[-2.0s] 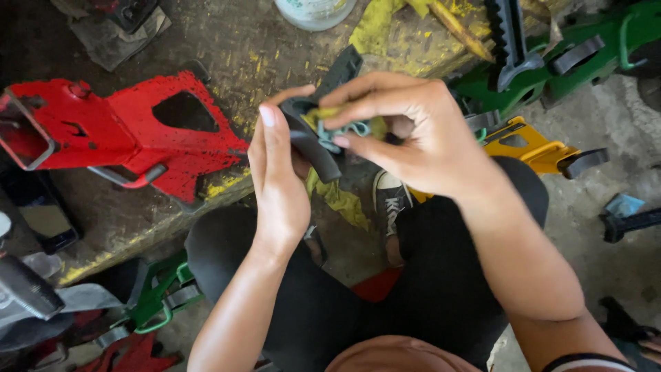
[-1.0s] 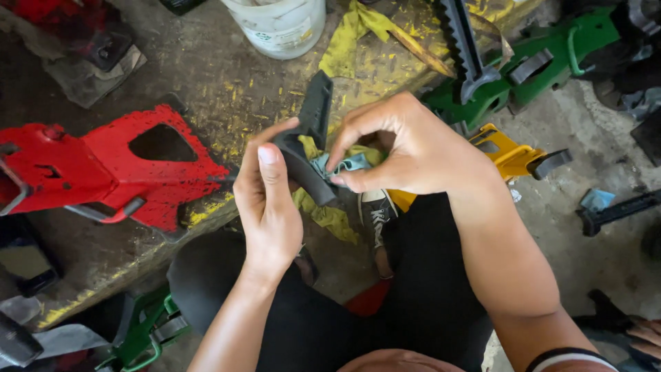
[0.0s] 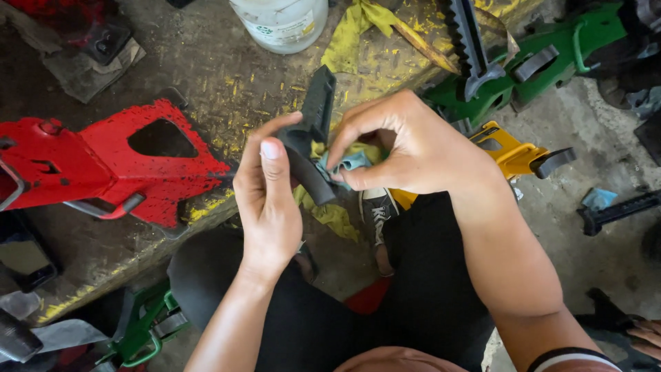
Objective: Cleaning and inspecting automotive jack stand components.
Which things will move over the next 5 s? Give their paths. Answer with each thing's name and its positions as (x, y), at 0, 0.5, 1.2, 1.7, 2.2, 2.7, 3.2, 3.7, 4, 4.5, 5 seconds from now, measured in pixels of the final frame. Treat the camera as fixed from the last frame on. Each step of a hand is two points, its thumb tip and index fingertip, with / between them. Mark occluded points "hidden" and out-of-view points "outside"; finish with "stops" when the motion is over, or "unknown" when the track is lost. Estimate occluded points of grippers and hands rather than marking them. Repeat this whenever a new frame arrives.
grey toothed ratchet bar: (312, 126) (298, 115) (252, 118) (312, 132) (323, 126) (335, 126) (284, 101) (239, 99) (230, 99) (227, 98) (232, 100)
bunched blue and yellow rag: (344, 161) (315, 155) (284, 145) (338, 74) (340, 67) (343, 90) (319, 89) (271, 92) (262, 107) (287, 91) (298, 90)
left hand: (276, 143)/(299, 121) (251, 141)/(281, 116) (245, 141)/(253, 107) (324, 151)/(295, 124) (324, 149)/(296, 137) (337, 152)/(304, 127) (296, 130)/(261, 109) (249, 129)/(212, 89) (247, 131)/(208, 90) (222, 129)/(188, 90) (213, 126)/(176, 89)
right hand: (347, 179)/(333, 161) (332, 176)/(330, 156) (275, 168)/(270, 128) (343, 87)/(340, 65) (372, 70)/(343, 51) (390, 33)/(343, 113) (343, 75)/(296, 57) (271, 121)/(271, 88) (277, 135)/(265, 117) (295, 99)/(292, 83) (300, 96)/(299, 82)

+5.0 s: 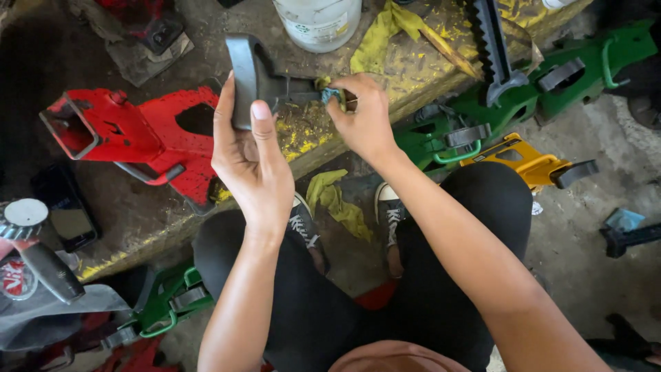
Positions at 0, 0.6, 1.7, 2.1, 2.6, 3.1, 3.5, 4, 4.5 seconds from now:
grey toothed ratchet bar: (279, 88) (285, 109) (303, 141) (311, 128) (289, 135) (315, 130) (299, 138) (300, 138) (318, 140)
bunched blue and yellow rag: (330, 94) (340, 91) (310, 107) (316, 113) (319, 122) (324, 99) (320, 112) (308, 116) (321, 115)
left hand: (261, 107)/(233, 75) (271, 115)/(231, 87) (323, 134)/(295, 101) (328, 127)/(302, 94) (315, 116)/(290, 100) (326, 129)/(298, 98) (319, 123)/(294, 98) (320, 123)/(300, 102) (340, 135)/(314, 98)
right hand: (332, 99)/(332, 87) (346, 100)/(346, 89) (332, 128)/(314, 107) (337, 131)/(317, 118) (331, 143)/(309, 106) (333, 114)/(321, 93) (320, 128)/(317, 108) (323, 116)/(301, 105) (332, 100)/(307, 119)

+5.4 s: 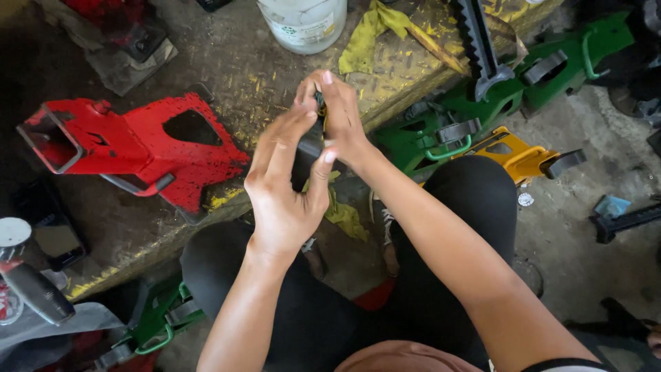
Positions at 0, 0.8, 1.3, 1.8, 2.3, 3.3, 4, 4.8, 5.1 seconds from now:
grey toothed ratchet bar: (310, 143) (312, 136) (355, 142) (393, 109) (379, 109) (429, 99) (352, 54) (405, 70) (368, 67)
bunched blue and yellow rag: (320, 105) (353, 58) (417, 37) (440, 51) (461, 66) (478, 101) (359, 82) (466, 87) (402, 80)
left hand: (333, 146)/(311, 113) (285, 214)/(265, 186) (320, 227)/(292, 193) (361, 175)/(360, 142) (291, 145)/(328, 128) (315, 159)/(349, 172) (271, 150)/(311, 155) (274, 169)/(329, 163) (271, 154)/(328, 153)
right hand: (326, 79)/(310, 95) (372, 32)/(351, 51) (427, 46)/(405, 35) (446, 27)/(430, 33) (485, 22)/(452, 29) (554, 64)/outside (373, 115)/(392, 48) (462, 71)/(489, 49) (404, 110)/(421, 80)

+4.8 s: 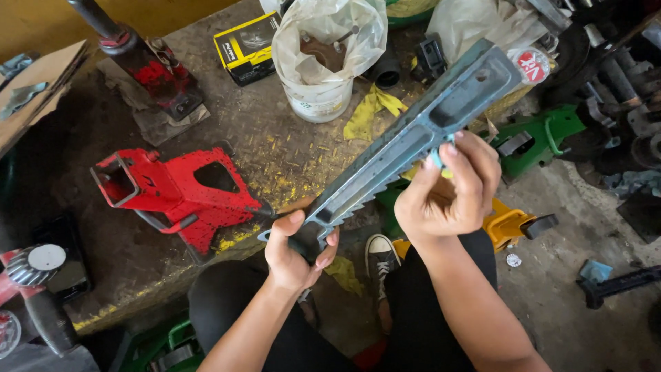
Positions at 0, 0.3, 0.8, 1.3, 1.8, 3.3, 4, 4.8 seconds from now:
grey toothed ratchet bar: (398, 147) (370, 142) (353, 135) (348, 134) (339, 126) (328, 119) (342, 121) (303, 114)
bunched blue and yellow rag: (438, 161) (394, 154) (379, 156) (362, 160) (346, 163) (327, 186) (311, 207) (296, 209)
left hand: (292, 214)/(336, 213) (291, 202)/(336, 205) (283, 202)/(326, 207) (277, 200)/(324, 204) (271, 198)/(318, 200) (267, 194)/(306, 210) (264, 202)/(302, 228) (253, 195)/(294, 206)
right hand: (435, 151)/(450, 139) (395, 174)/(406, 155) (382, 161)/(388, 147) (364, 163)/(365, 151) (350, 173)/(348, 156) (321, 192)/(322, 179) (306, 225)/(310, 219) (308, 206)/(298, 198)

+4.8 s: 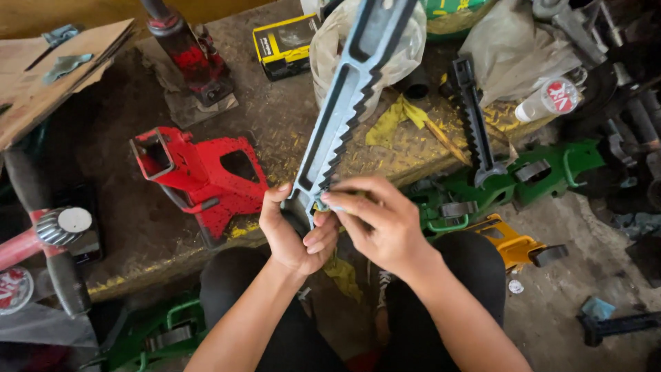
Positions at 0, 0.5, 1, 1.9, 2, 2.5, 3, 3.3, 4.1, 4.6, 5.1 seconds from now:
grey toothed ratchet bar: (341, 109) (356, 118) (319, 122) (355, 127) (361, 127) (350, 132) (361, 128) (385, 127) (413, 152) (392, 143) (407, 160)
bunched blue and yellow rag: (324, 204) (315, 220) (304, 207) (357, 193) (352, 186) (351, 181) (362, 175) (392, 167) (406, 188) (414, 170) (482, 156)
left hand: (279, 183)/(319, 200) (271, 190)/(336, 169) (254, 189)/(321, 168) (285, 200)/(331, 186) (290, 195)/(339, 180) (294, 193)/(334, 181) (300, 194)/(344, 181) (298, 200)/(346, 187) (307, 202)/(361, 207) (305, 196)/(357, 193) (318, 201)/(370, 205)
right hand: (335, 202)/(329, 193) (319, 222)/(322, 215) (305, 227)/(295, 219) (351, 189)/(363, 182) (347, 196)/(351, 196) (354, 186)/(359, 185) (359, 179)/(359, 182) (391, 175)/(396, 172) (403, 183)/(406, 186) (415, 162)/(420, 161) (476, 159)/(497, 152)

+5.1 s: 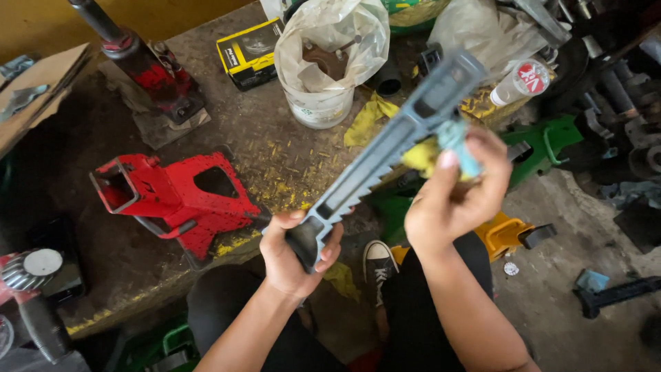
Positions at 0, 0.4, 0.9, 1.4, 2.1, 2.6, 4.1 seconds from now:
grey toothed ratchet bar: (377, 160) (387, 184) (416, 219) (384, 191) (297, 191) (299, 197) (307, 194)
bunched blue and yellow rag: (444, 152) (476, 120) (506, 146) (497, 125) (370, 127) (354, 128) (328, 154)
yellow rag: (369, 118) (369, 118) (369, 118) (369, 118) (372, 109) (336, 158) (327, 160)
left hand: (293, 211)/(346, 209) (323, 215)/(341, 212) (329, 227)/(349, 232) (301, 220)/(320, 209) (279, 206)/(278, 206) (296, 203)/(288, 203) (297, 207)/(290, 203)
right hand: (439, 155)/(457, 146) (503, 113)/(471, 93) (505, 134)/(514, 142) (517, 108)/(492, 116) (361, 134)/(363, 119) (346, 135)/(343, 133) (334, 146)/(334, 144)

